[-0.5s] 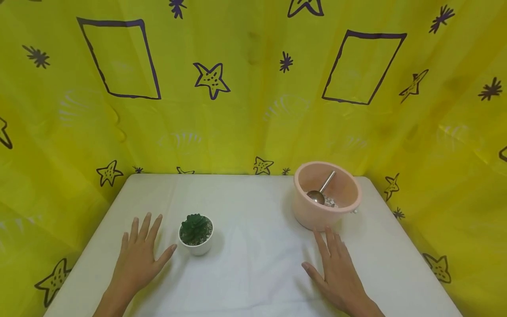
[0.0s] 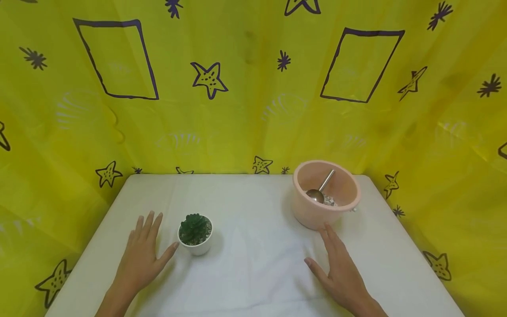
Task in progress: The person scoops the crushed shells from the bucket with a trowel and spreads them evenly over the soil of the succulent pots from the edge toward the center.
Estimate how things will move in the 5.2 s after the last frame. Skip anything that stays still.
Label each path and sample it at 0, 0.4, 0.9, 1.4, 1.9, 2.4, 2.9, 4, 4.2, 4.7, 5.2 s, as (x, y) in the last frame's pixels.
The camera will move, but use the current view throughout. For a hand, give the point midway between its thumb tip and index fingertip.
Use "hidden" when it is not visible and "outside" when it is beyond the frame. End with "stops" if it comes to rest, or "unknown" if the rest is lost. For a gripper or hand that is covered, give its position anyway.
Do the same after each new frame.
left hand: (172, 230) (181, 221) (210, 206) (248, 201) (273, 201) (286, 198) (290, 195) (304, 191) stops
right hand: (317, 243) (326, 233) (348, 209) (355, 187) (354, 178) (349, 176) (344, 177) (330, 177) (331, 177) (329, 173) (329, 172)

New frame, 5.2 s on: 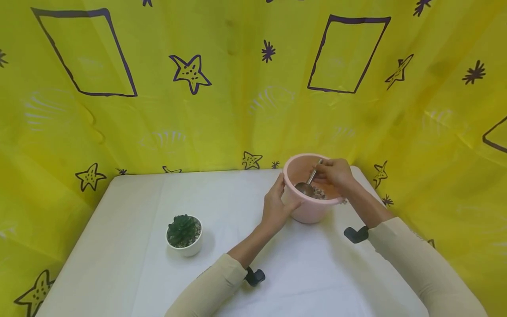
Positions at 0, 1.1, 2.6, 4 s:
metal scoop trowel: (307, 184) (317, 175) (309, 183) (306, 185)
right hand: (319, 166) (330, 154) (324, 169) (320, 171)

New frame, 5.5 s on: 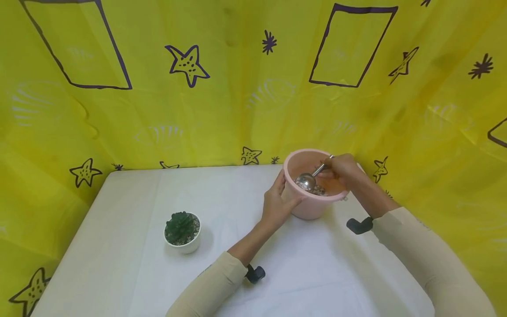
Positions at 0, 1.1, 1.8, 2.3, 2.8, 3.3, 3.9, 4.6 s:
metal scoop trowel: (310, 179) (311, 174) (312, 171) (312, 170) (313, 168) (317, 166) (319, 165) (322, 161)
scoopful of crushed shells: hidden (301, 180) (301, 176) (300, 176) (300, 174) (303, 173) (305, 169) (308, 164)
right hand: (325, 163) (330, 157) (332, 155) (333, 155) (336, 154) (341, 153) (345, 152) (349, 151)

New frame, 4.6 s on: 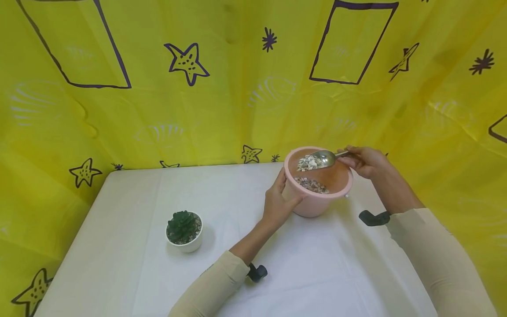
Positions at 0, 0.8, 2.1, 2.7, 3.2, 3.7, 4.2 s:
metal scoop trowel: (322, 158) (322, 155) (297, 154) (281, 157) (272, 159) (261, 161) (246, 165)
scoopful of crushed shells: (309, 162) (308, 159) (284, 158) (268, 161) (260, 163) (247, 167) (234, 171)
left hand: (300, 179) (299, 179) (277, 179) (262, 180) (250, 181) (235, 181) (216, 185)
right hand: (350, 148) (350, 145) (325, 141) (308, 141) (299, 142) (287, 143) (272, 146)

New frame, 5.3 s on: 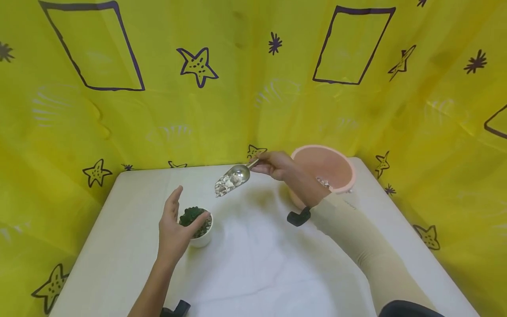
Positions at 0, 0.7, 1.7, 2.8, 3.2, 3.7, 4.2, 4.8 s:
metal scoop trowel: (236, 177) (230, 190) (225, 195) stops
scoopful of crushed shells: (227, 184) (222, 198) (218, 203) stops
left hand: (197, 201) (200, 220) (200, 222) stops
right hand: (259, 156) (252, 168) (246, 171) (243, 169) stops

